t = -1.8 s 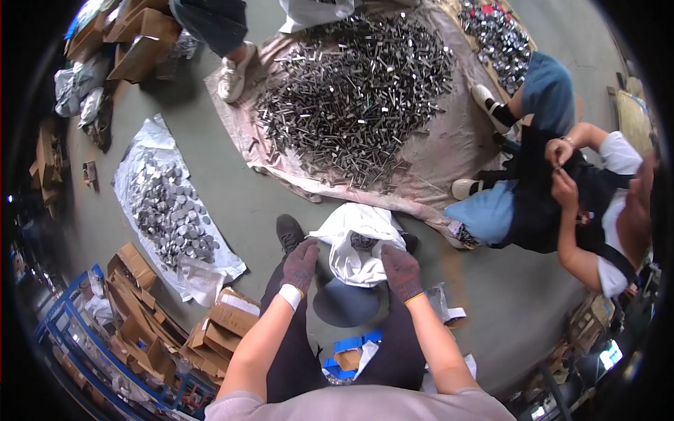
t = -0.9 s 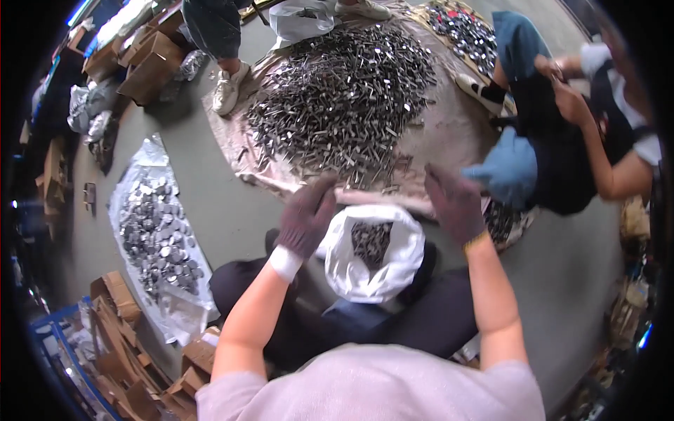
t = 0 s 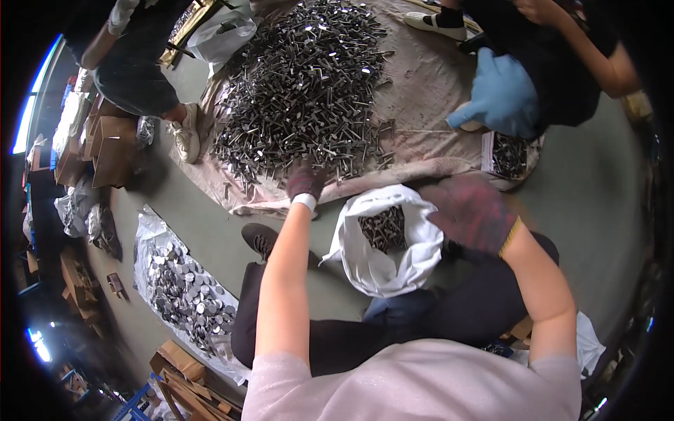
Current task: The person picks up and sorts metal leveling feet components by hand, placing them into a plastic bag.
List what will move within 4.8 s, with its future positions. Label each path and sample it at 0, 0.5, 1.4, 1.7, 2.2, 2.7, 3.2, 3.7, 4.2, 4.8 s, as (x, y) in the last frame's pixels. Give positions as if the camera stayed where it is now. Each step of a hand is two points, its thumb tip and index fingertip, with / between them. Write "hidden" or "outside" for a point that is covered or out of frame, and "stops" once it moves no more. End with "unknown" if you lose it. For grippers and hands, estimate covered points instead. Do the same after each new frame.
handful of metal leveling feet: hidden hidden (301, 145) (296, 153) (298, 150) (301, 143) (324, 222) (354, 275) (373, 280) (379, 270)
left hand: (328, 169)/(309, 156) (357, 163)/(335, 141) (316, 144)/(311, 144) (274, 146)/(289, 136) (276, 145)/(286, 129) (266, 137)/(285, 117) (267, 228)/(310, 181) (297, 274)/(343, 238) (321, 274)/(368, 249) (333, 258)/(383, 237)
right hand: (434, 217)/(428, 195) (428, 227)/(423, 198) (434, 224)/(428, 199) (434, 222)/(430, 197) (430, 220)/(428, 198) (431, 222)/(427, 199) (389, 236)/(393, 222) (381, 282)/(389, 274) (408, 284)/(415, 277) (416, 271)/(428, 238)

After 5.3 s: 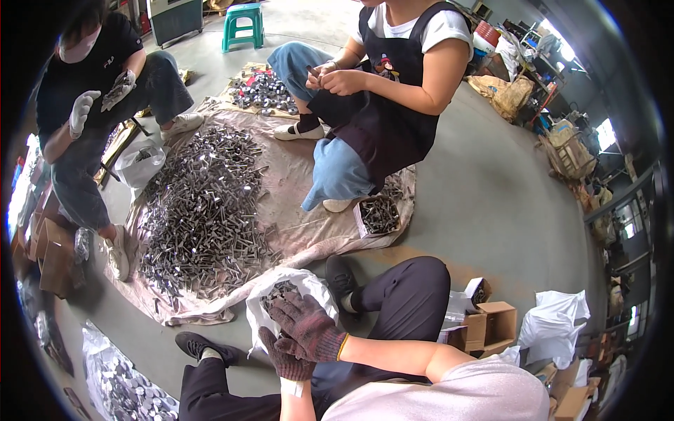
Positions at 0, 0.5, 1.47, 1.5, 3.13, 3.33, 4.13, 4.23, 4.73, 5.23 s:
handful of metal leveling feet: (282, 335) (280, 329) (274, 348) (274, 348) (305, 356) (312, 347) (249, 332) (251, 334) (259, 344) (275, 328)
left hand: (258, 330)/(280, 306) (239, 331)/(264, 299) (241, 356)/(257, 323) (241, 356)/(256, 323) (261, 349)/(300, 324) (272, 338)/(312, 316) (236, 349)/(249, 320) (240, 339)/(238, 320) (220, 377)/(232, 361) (235, 363)/(248, 349)
right hand: (277, 344)/(274, 306) (314, 282)/(306, 268) (303, 317)/(294, 306) (303, 317)/(294, 305) (346, 265)/(343, 262) (408, 215)/(406, 214) (253, 336)/(247, 325) (249, 332)/(234, 336) (269, 308)/(239, 325) (289, 294)/(257, 307)

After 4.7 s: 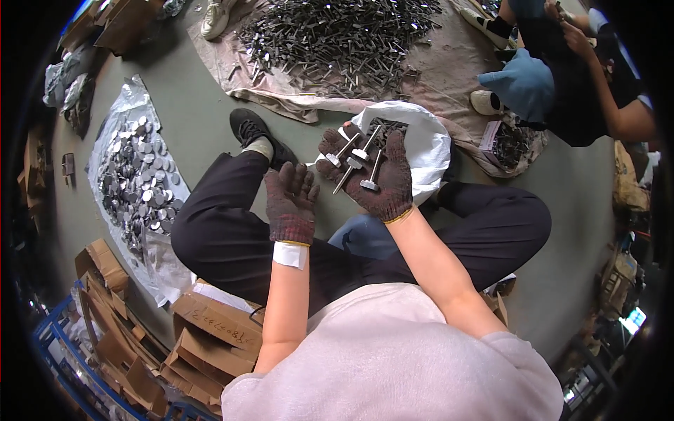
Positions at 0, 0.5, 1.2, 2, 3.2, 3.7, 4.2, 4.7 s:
handful of metal leveling feet: (355, 160) (384, 156) (408, 159) (416, 158) hidden hidden hidden hidden
metal leveling foot: hidden hidden hidden hidden (419, 163) (376, 194) (364, 207) (366, 208)
left hand: (264, 171)/(289, 162) (293, 165)/(314, 161) (293, 163)/(315, 161) (294, 162)/(317, 161) (348, 172)/(351, 165) (375, 196)/(379, 181) (349, 184)/(368, 198) (354, 221)/(374, 201)
right hand: (402, 130)/(349, 124) (432, 134)/(382, 122) (449, 137)/(406, 124) (457, 142)/(419, 127) (436, 151)/(420, 131) (389, 200)/(382, 170) (382, 208)/(375, 179) (381, 209)/(375, 175)

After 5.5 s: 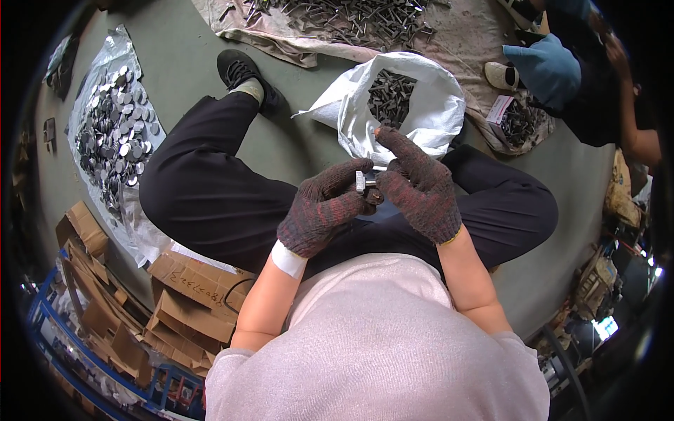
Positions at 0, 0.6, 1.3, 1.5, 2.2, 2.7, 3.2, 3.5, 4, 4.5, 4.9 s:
metal leveling foot: (364, 182) (367, 174) (381, 163) (380, 167) (370, 161) (385, 150) hidden hidden hidden hidden hidden
left hand: (359, 193)/(369, 165) (376, 183)/(377, 167) (367, 169)/(374, 151) (377, 179)/(377, 158) (365, 177)/(382, 161) (378, 160)/(394, 161) (388, 137)/(391, 150) (296, 62)/(310, 69) (290, 14)/(271, 9) (312, 0)/outside (326, 3)/outside
right hand: (382, 181)/(377, 136) (379, 182)/(379, 133) (400, 162)/(400, 134) (396, 161)/(397, 131) (449, 136)/(433, 117) (445, 138)/(432, 124) (464, 129)/(453, 114) (494, 103)/(482, 90) (446, 122)/(444, 94) (454, 110)/(446, 86) (443, 106)/(438, 81)

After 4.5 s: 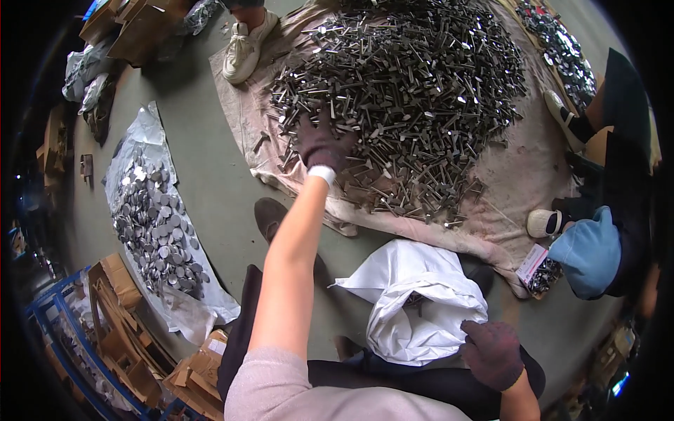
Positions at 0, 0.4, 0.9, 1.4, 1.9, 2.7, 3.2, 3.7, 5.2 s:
handful of metal leveling feet: hidden hidden hidden (372, 158) (387, 156) (394, 159) (407, 183) (407, 335) (381, 367)
left hand: (358, 140)/(327, 109) (373, 147)/(337, 118) (356, 156)/(341, 137) (362, 140)/(373, 143) (372, 132)/(388, 131) (359, 135)/(389, 120) (366, 148)/(410, 132) (363, 315)/(417, 291) (364, 347)/(408, 337)
right hand: (467, 347)/(468, 327) (459, 342)/(462, 322) (464, 343)/(468, 324) (469, 345)/(475, 327) (465, 354)/(470, 336) (458, 358)/(463, 341) (454, 356)/(458, 338) (426, 374)/(441, 363) (464, 404)/(484, 407)

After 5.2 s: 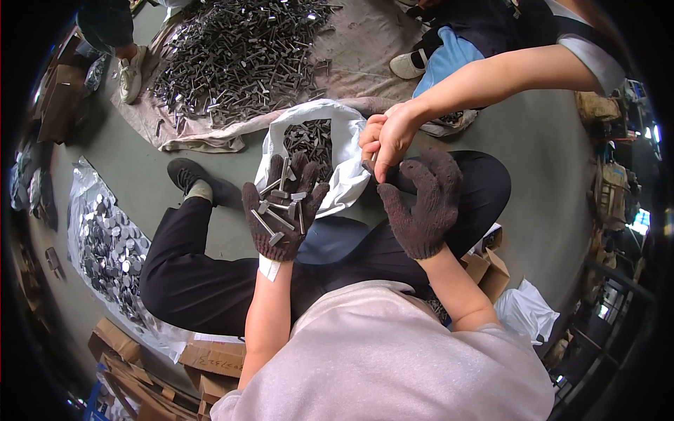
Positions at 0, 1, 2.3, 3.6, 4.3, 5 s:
handful of metal leveling feet: (280, 204) (282, 202) (294, 211) (303, 217) (304, 217) (299, 212)
metal leveling foot: hidden hidden (325, 172) (342, 201) (350, 203) (338, 187)
left hand: (245, 183)/(278, 155) (246, 182)/(283, 153) (254, 186)/(301, 162) (267, 186)/(317, 169) (267, 188)/(315, 170) (267, 182)/(312, 164)
right hand: (385, 184)/(404, 165) (355, 155)/(343, 130) (342, 184)/(331, 165) (330, 180)/(338, 174) (333, 179)/(339, 176) (345, 162)/(337, 165)

